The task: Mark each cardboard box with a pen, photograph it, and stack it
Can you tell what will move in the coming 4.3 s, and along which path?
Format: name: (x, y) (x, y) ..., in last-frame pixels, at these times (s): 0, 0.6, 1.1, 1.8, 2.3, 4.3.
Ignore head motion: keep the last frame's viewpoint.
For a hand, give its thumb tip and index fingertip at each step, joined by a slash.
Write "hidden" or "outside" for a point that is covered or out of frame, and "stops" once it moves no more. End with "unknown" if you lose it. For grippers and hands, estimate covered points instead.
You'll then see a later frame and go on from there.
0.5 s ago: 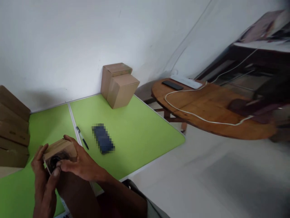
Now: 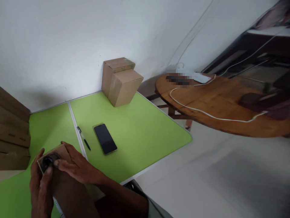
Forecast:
long narrow cardboard box: (68, 185) (68, 190) (75, 195) (69, 194) (61, 191) (72, 181)
black and white pen: (84, 138) (79, 140) (82, 169) (97, 119) (81, 144) hidden
smartphone with blue wallpaper: (105, 139) (105, 139) (105, 139) (105, 139) (105, 139) (93, 161)
left hand: (49, 163)/(43, 152) (56, 177)/(44, 161) (66, 180)/(53, 156) (59, 179)/(48, 161) (54, 178)/(46, 163) (62, 168)/(53, 157)

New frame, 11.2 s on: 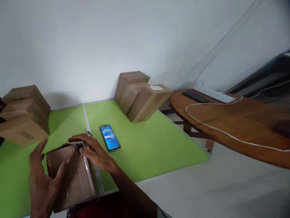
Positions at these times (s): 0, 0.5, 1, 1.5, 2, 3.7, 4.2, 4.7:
black and white pen: (90, 134) (90, 134) (90, 134) (112, 133) (102, 152) (97, 142) hidden hidden
smartphone with blue wallpaper: (110, 137) (110, 137) (110, 137) (110, 137) (110, 137) (111, 142) (98, 168) (100, 171)
taped cardboard box with torn corner: (72, 174) (80, 169) (73, 169) (72, 172) (74, 176) hidden (68, 179) (66, 179)
left hand: (64, 158)/(47, 143) (79, 149)/(66, 148) (67, 155)/(58, 147) (68, 149)/(62, 147) (67, 152)/(63, 150) unknown
right hand: (76, 148)/(68, 141) (81, 148)/(71, 144) (99, 151)/(100, 148) (99, 137)/(100, 141) (85, 153)/(81, 150) (108, 146)/(109, 143) (102, 198)/(96, 159) (105, 194)/(96, 163)

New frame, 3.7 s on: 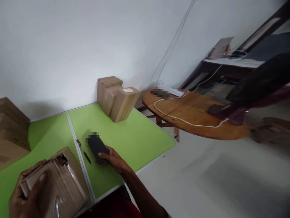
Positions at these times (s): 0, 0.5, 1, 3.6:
smartphone with blue wallpaper: (98, 148) (83, 181) (84, 183) hidden
taped cardboard box with torn corner: hidden (52, 203) (50, 202) (85, 154)
right hand: (95, 153)/(96, 150) (90, 213)/(82, 170) (92, 207)/(82, 175) (94, 168)/(93, 151)

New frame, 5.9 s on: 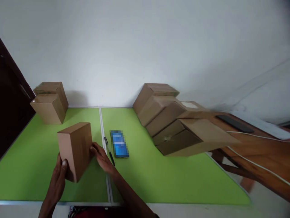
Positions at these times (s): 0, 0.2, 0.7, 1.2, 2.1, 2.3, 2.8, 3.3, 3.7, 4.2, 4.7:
black and white pen: (110, 151) (110, 151) (110, 151) (110, 151) (110, 151) (110, 145) (121, 144) (105, 156) (109, 160) (117, 146) (102, 144)
flat printed cardboard box with round hole: (76, 150) (76, 161) (88, 155) (98, 160) (78, 167) (79, 171) (88, 168) (97, 171) (97, 172) (101, 173) (78, 173)
left hand: (63, 160)/(60, 150) (66, 164)/(48, 144) (56, 163)/(64, 143) (87, 156)/(75, 148) (68, 164)/(51, 158) (68, 157)/(63, 158) (78, 163)/(68, 152) (87, 167)/(77, 151) (88, 166)/(78, 152) (90, 168)/(80, 153) (68, 168)/(62, 160)
right hand: (89, 147)/(86, 146) (95, 151)/(89, 147) (91, 171)/(96, 143) (103, 147)/(103, 139) (73, 163)/(95, 139) (102, 149)/(103, 149) (111, 145)/(109, 146) (92, 154)/(89, 149) (96, 158)/(93, 160) (104, 143)/(103, 146) (102, 151)/(102, 150)

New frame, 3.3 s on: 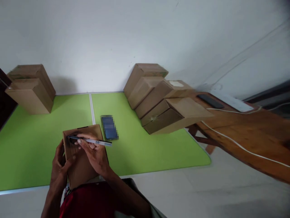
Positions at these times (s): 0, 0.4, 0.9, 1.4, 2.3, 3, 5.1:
black and white pen: (92, 140) (96, 144) (104, 129) (91, 130) (92, 135) stops
smartphone with blue wallpaper: (109, 128) (109, 128) (109, 128) (109, 128) (109, 124) (100, 144) (117, 123)
flat printed cardboard box with round hole: (85, 156) (85, 156) (88, 157) (66, 160) (71, 153) (109, 142) (135, 163)
left hand: (75, 153)/(66, 140) (76, 152)/(67, 140) (79, 153)/(69, 141) (57, 156)/(52, 150) (62, 150)/(57, 145) (92, 146)/(82, 132) unknown
right hand: (78, 141)/(76, 136) (83, 144)/(81, 146) (91, 129)/(90, 132) (92, 136)/(92, 135) (106, 131)/(110, 129) (102, 151)/(98, 137) (146, 169)/(145, 146)

